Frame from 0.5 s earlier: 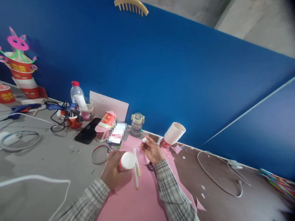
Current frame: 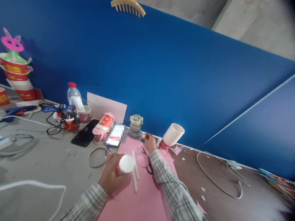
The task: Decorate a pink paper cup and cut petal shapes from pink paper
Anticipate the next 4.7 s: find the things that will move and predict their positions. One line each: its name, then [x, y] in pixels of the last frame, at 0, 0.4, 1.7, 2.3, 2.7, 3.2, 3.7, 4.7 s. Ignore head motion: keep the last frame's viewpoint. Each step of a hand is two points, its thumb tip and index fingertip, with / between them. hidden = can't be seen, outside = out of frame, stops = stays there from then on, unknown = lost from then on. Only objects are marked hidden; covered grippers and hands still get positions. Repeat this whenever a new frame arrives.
red and white paper cup: [125, 165] [126, 165] [127, 166] [123, 172] [123, 172] [124, 172] [124, 171] hidden
pink paper circle: [143, 161] [143, 161] [146, 154] [124, 166] [124, 166] [122, 166] [126, 164] [120, 166]
right hand: [144, 134]/[144, 132] [142, 134]/[144, 132] [147, 151]/[144, 151] [130, 164]/[126, 158] [126, 169]/[124, 153] [122, 171]/[119, 160] [126, 169]/[127, 150] [119, 169]/[114, 158]

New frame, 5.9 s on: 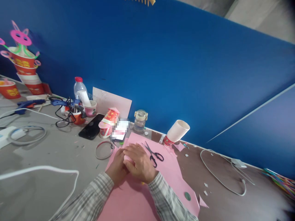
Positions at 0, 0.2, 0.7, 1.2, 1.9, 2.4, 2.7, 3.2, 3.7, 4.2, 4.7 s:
red and white paper cup: hidden hidden [129, 165] [128, 164] [126, 160] [128, 162] [129, 162] [129, 165] [129, 165] hidden hidden
pink paper circle: [127, 158] [127, 158] [132, 158] [131, 158] [127, 152] [130, 154] stops
white marker with green end: hidden hidden hidden hidden [139, 156] [141, 150] [151, 145] [154, 150] [143, 153] [148, 159] [147, 158]
left hand: [132, 162]/[135, 151] [132, 163]/[135, 152] [135, 166]/[133, 153] [133, 166]/[134, 153] [132, 159]/[127, 146] [132, 163]/[129, 146] [129, 164]/[128, 146] [118, 152]/[120, 144] [129, 160]/[132, 159] [130, 166]/[129, 166] [130, 165]/[129, 167]
right hand: [126, 161]/[121, 152] [125, 161]/[120, 152] [135, 154]/[131, 144] [129, 158]/[127, 145] [140, 156]/[139, 150] [144, 156]/[142, 145] [151, 146]/[148, 138] [154, 149]/[154, 148] [138, 154]/[137, 155] [142, 159]/[140, 160] [141, 158]/[140, 160]

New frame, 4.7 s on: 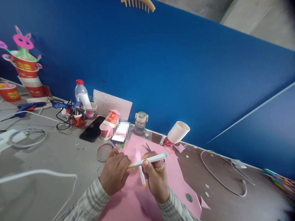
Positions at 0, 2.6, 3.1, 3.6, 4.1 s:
pink paper circle: [134, 155] [143, 148] [149, 147] [148, 174] [152, 190]
white marker with green end: [149, 160] [150, 147] [160, 147] [167, 161] hidden
left hand: [132, 167]/[131, 169] [132, 160]/[129, 146] [145, 172]/[144, 157] [147, 170]/[147, 161] [153, 185]/[151, 170]
right hand: [143, 159]/[142, 162] [147, 146]/[146, 142] [155, 145]/[154, 140] [159, 158]/[159, 152] unknown

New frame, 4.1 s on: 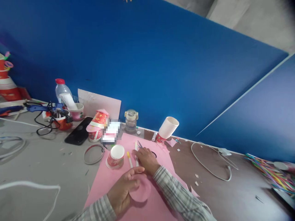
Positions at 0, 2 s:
pink paper circle: [140, 189] [129, 181]

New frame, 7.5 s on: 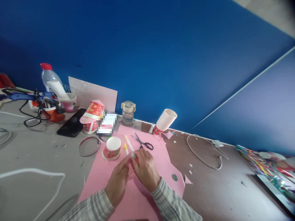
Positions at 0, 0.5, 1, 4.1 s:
pink paper circle: [131, 166] [132, 165] hidden [129, 158]
small white tape scrap: hidden [135, 153] [135, 161] [137, 159]

